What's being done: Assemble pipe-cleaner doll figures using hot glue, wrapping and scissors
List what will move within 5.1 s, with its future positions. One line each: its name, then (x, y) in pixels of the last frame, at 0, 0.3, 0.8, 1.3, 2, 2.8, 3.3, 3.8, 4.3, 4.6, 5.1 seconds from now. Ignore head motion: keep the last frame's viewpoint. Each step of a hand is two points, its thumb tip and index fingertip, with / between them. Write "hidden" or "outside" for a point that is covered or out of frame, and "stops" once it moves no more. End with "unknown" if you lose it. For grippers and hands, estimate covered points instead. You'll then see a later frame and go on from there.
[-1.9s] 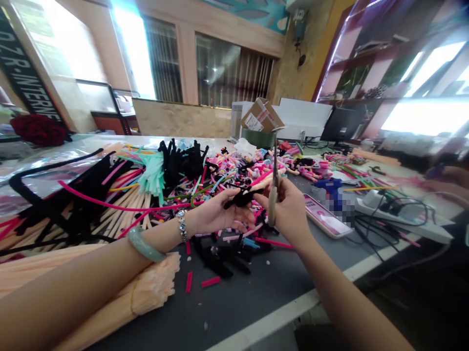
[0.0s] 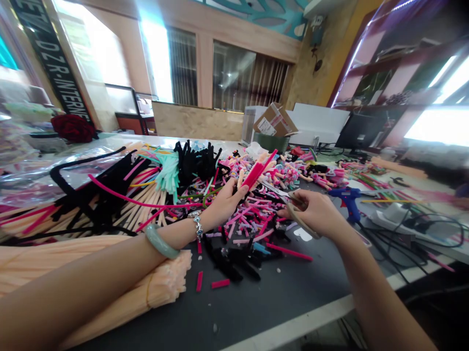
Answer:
scissors with beige handles: (287, 200) (288, 199) (286, 204) (284, 206) (282, 207) (281, 207) stops
left hand: (250, 185)/(246, 190) (250, 184)/(247, 187) (253, 189)/(253, 192) (254, 193)/(253, 198) (254, 195)/(254, 196) (254, 195)/(254, 195) (255, 195)/(253, 196) (255, 199)/(251, 202) stops
right hand: (279, 212)/(298, 211) (283, 215)/(299, 213) (281, 218)/(297, 215) (279, 221)/(298, 216) (277, 221)/(295, 217) (276, 217)/(296, 220) (274, 219)/(296, 219) (274, 220)/(292, 218) (274, 217)/(295, 220) (273, 218)/(295, 222) (272, 222)/(292, 223)

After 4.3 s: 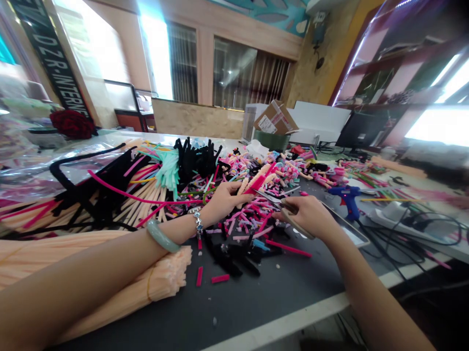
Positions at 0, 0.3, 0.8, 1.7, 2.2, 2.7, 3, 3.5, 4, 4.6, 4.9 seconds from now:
peach pipe-cleaner doll with black hair and pink top: (251, 188) (251, 187) (249, 187) (250, 188) (249, 190) (249, 190) (248, 190) (246, 183) (240, 183) (237, 177) (237, 174)
scissors with beige handles: (279, 205) (279, 204) (277, 205) (277, 204) (277, 205) (277, 204) (278, 204) (288, 193) (287, 202) (291, 204) (291, 207)
left hand: (256, 197)/(249, 200) (256, 196)/(252, 199) (255, 195)/(251, 198) (255, 198)/(251, 198) (255, 198)/(249, 198) (255, 199)/(251, 198) (256, 199)/(250, 199) (253, 189)/(246, 192) (239, 177)/(244, 189) (239, 177)/(240, 176) (238, 177)/(228, 164)
right hand: (274, 214)/(295, 217) (272, 215)/(294, 219) (271, 219)/(291, 221) (271, 220)/(289, 219) (271, 218)/(290, 219) (274, 215)/(292, 220) (273, 214)/(291, 220) (278, 203)/(294, 211) (281, 209)/(294, 216) (291, 208)/(300, 216) (291, 211)/(301, 214)

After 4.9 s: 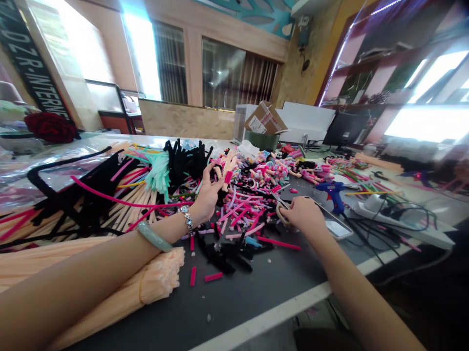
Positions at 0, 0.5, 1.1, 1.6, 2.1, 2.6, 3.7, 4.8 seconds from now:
peach pipe-cleaner doll with black hair and pink top: (227, 175) (234, 177) (244, 180) (265, 201) stops
left hand: (228, 177)/(219, 165) (236, 181)/(229, 167) (244, 189)/(238, 177) (257, 206)/(255, 202) (251, 211)/(240, 208) (252, 211)/(251, 194) (254, 203)/(250, 197) (252, 197)/(250, 199)
right hand: (281, 208)/(291, 211) (279, 211)/(288, 211) (269, 200)/(268, 204) (256, 201)/(254, 205) (259, 200)/(257, 201) (263, 197)/(262, 201) (266, 194)/(266, 197) (268, 194)/(266, 196)

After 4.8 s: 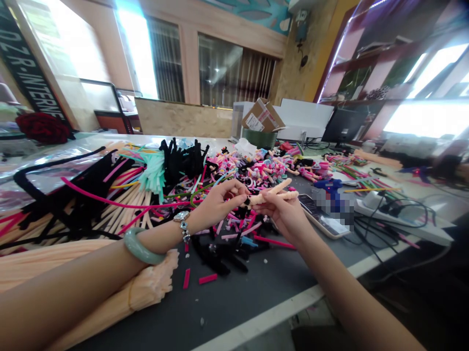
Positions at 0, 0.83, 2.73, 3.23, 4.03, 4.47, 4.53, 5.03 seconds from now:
right hand: (263, 193)/(261, 195) (266, 192)/(264, 195) (326, 202)/(338, 205) (327, 206)/(336, 211) (243, 224)/(246, 196) stops

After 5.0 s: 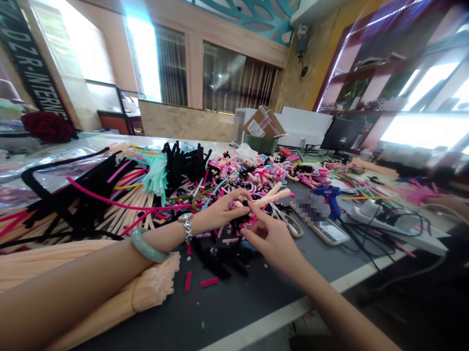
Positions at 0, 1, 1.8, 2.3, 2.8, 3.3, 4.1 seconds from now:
peach pipe-cleaner doll with black hair and pink top: (261, 203) (262, 205) (257, 203) (258, 202) (254, 196) (251, 195) (255, 200)
blue hot glue gun: (330, 196) (330, 196) (330, 196) (332, 193) (359, 178) (287, 223) (276, 235)
left hand: (251, 209)/(252, 203) (251, 216)/(249, 206) (249, 212)/(247, 204) (250, 213)/(246, 204) (249, 206)/(243, 198) (248, 203)/(242, 196) (250, 209)/(246, 200)

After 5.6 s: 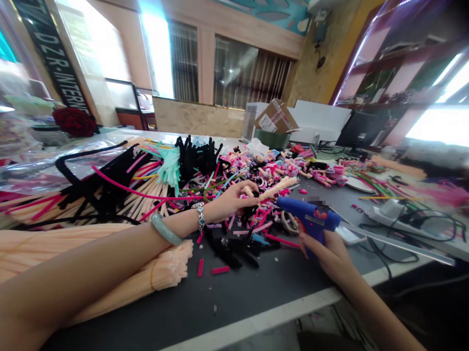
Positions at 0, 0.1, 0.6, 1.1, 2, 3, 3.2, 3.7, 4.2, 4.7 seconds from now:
right hand: (299, 232)/(302, 244) (299, 232)/(303, 244) (298, 233)/(302, 243) (295, 235)/(292, 236) (295, 236)/(293, 237) (298, 234)/(296, 237) (300, 232)/(298, 237) (299, 231)/(300, 240) (296, 235)/(294, 235) (296, 235)/(294, 234)

